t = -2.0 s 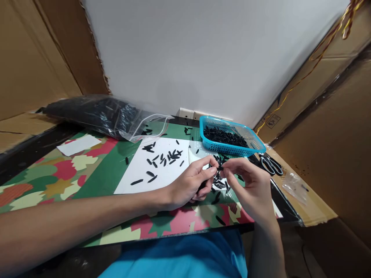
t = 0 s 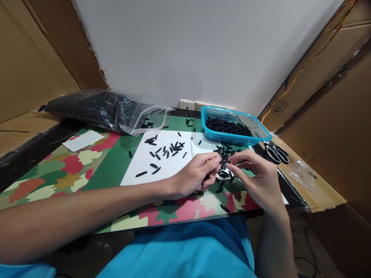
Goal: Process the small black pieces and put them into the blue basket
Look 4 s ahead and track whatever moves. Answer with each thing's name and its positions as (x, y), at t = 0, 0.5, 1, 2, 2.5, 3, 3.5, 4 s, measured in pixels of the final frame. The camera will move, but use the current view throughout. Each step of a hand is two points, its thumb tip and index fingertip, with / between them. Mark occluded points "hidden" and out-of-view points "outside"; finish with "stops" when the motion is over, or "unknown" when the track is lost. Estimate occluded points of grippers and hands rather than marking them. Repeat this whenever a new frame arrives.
left hand: (224, 157)/(216, 172) (227, 158)/(215, 171) (223, 157)/(216, 172) (222, 157)/(215, 173) (223, 157)/(213, 175) (220, 156)/(216, 173) (218, 153)/(215, 169) (216, 146)/(222, 167)
right hand: (229, 165)/(229, 163) (228, 166)/(227, 167) (229, 163)/(226, 166) (229, 162)/(226, 165) (229, 163)/(227, 168) (230, 163)/(226, 166) (274, 120)/(274, 115) (211, 173)/(207, 177)

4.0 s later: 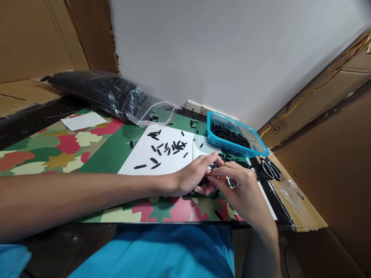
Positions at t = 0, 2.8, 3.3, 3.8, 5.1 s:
left hand: (222, 151)/(223, 173) (200, 138)/(192, 161) (203, 142)/(201, 157) (203, 143)/(203, 156) (205, 143)/(197, 157)
right hand: (211, 177)/(207, 181) (209, 149)/(200, 149) (211, 151)/(205, 148) (209, 152)/(206, 149) (210, 151)/(206, 153)

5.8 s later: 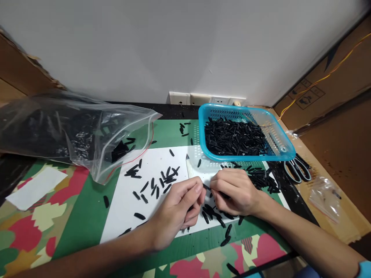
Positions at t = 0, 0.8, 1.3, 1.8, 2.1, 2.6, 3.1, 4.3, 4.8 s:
small black piece: (207, 188) (205, 186) (205, 187) (198, 176) (198, 174) (199, 175) (194, 172) (198, 176) (198, 176)
left hand: (204, 182)/(199, 205) (202, 184)/(198, 205) (203, 184)/(198, 206) (195, 174)/(192, 195) (195, 174)/(192, 193) (196, 174)/(193, 194) (192, 170)/(190, 190) (197, 175)/(194, 195) (198, 175)/(194, 194)

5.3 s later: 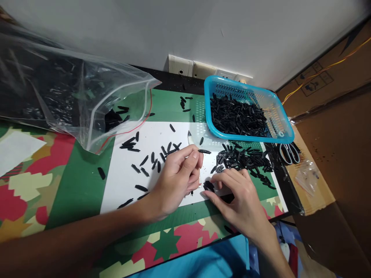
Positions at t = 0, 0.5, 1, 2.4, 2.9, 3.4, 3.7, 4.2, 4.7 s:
right hand: (204, 191)/(210, 187) (215, 187)/(218, 192) (235, 174)/(232, 174) (227, 172)/(235, 184) (245, 162)/(244, 159) (227, 233)/(233, 226) (230, 219)/(236, 223) (229, 200)/(231, 202) (245, 178)/(242, 179)

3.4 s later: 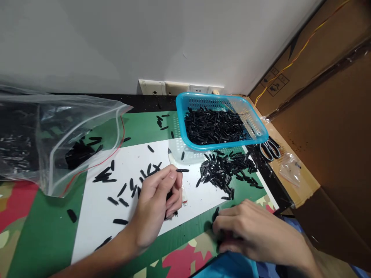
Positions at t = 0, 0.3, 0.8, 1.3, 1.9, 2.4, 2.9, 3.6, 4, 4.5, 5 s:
handful of black pieces: (217, 171) (217, 171) (217, 171) (217, 171) (211, 173) (208, 174) (228, 180) (256, 168) (255, 170) (220, 169) (214, 183)
right hand: (223, 252)/(228, 242) (225, 235)/(230, 238) (220, 213)/(222, 216) (230, 187)/(227, 190) (202, 198)/(202, 163) (201, 178)/(198, 169) (216, 171)/(220, 186) (272, 147)/(263, 160) (282, 146)/(265, 162) (209, 162)/(209, 172) (194, 181)/(189, 177)

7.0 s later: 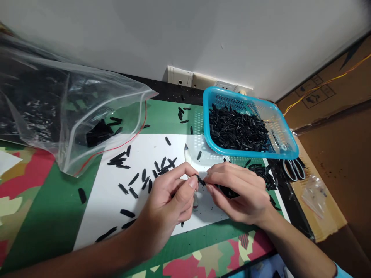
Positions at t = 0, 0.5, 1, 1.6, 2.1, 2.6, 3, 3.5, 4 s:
handful of black pieces: (229, 191) (228, 194) (229, 195) (229, 194) (229, 196) (233, 190) (231, 193) (236, 193) (242, 193)
small bunch of black pieces: hidden (178, 196) (180, 198) hidden hidden hidden hidden (174, 216) (172, 211)
left hand: (199, 176)/(195, 191) (203, 178)/(196, 194) (202, 182)/(197, 197) (202, 179)/(200, 188) (200, 178)/(194, 191) (198, 177)/(194, 185) (199, 178)/(193, 186) (188, 165)/(191, 175) (188, 162)/(189, 172)
right hand: (210, 188)/(203, 187) (206, 192)/(201, 193) (208, 191)/(202, 195) (209, 185)/(207, 187) (209, 188)/(206, 189) (212, 184)/(209, 186) (214, 187)/(210, 190) (209, 206)/(204, 206) (205, 265)/(183, 246)

